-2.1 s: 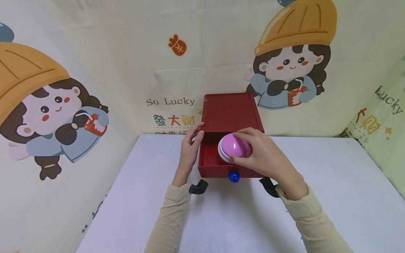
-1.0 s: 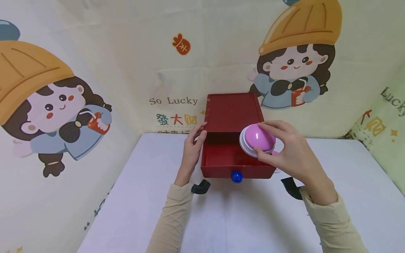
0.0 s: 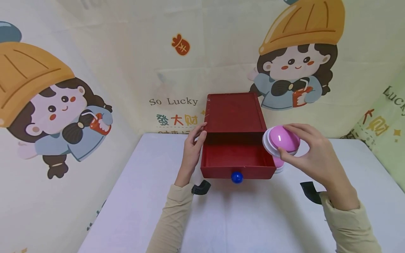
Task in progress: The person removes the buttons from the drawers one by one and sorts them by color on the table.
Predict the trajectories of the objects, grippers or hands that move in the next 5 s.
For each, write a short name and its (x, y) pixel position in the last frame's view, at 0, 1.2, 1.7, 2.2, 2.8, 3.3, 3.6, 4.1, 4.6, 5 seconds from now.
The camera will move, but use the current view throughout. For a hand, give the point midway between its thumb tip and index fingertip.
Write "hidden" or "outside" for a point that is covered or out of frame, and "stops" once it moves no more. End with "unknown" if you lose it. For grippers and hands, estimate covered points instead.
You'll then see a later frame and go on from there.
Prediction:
pink button with white base: (281, 141) (298, 146) (303, 149) (304, 151) (303, 154) (302, 158) (302, 160) stops
right hand: (283, 142) (301, 146) (306, 149) (306, 150) (306, 153) (306, 156) (305, 159) stops

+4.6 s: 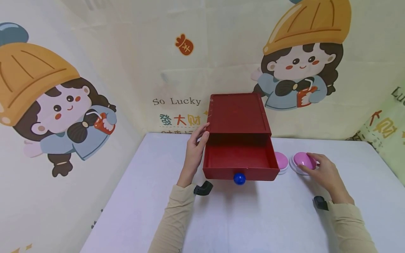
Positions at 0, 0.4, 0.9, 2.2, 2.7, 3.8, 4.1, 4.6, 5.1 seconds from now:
right hand: (305, 161) (306, 160) (309, 159) (300, 157) (296, 158) (289, 168) (287, 172) (282, 176) (272, 179)

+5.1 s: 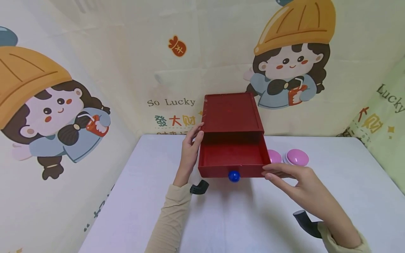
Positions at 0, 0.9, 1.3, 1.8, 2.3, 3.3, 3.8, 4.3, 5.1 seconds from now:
red drawer with blue knob: (234, 160) (234, 160) (234, 160) (234, 160) (234, 160) (234, 159) (234, 156) (233, 154) (233, 151)
right hand: (265, 175) (253, 178) (246, 179) (237, 180) (233, 180) (231, 179) (231, 177) (230, 173) (229, 168)

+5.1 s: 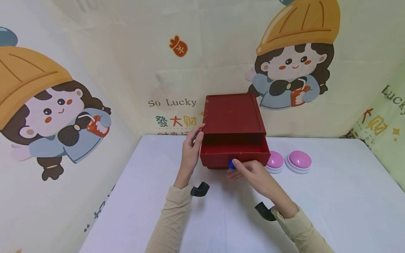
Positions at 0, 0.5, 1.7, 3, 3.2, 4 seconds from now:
red drawer with blue knob: (234, 153) (234, 149) (233, 145) (234, 142) stops
right hand: (230, 170) (229, 164) (229, 153) (229, 147) (229, 147) (242, 153)

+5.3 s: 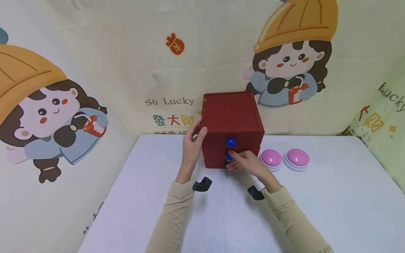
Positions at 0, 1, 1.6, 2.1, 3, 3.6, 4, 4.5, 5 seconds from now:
red drawer with blue knob: (231, 155) (231, 155) (231, 156) (231, 157) (231, 161) (231, 163) (232, 165) (232, 168) (232, 170)
right hand: (229, 159) (228, 161) (228, 164) (229, 167) (230, 175) (230, 180) (231, 184) (230, 189) (230, 191)

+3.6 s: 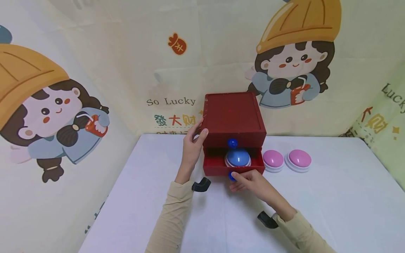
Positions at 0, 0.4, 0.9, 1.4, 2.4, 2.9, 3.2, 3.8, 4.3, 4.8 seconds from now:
red drawer with blue knob: (233, 164) (233, 166) (234, 169) (234, 170) stops
right hand: (231, 181) (232, 185) (232, 189) (232, 192) (231, 193) (235, 193) (241, 194) (251, 187) (255, 177) (250, 171)

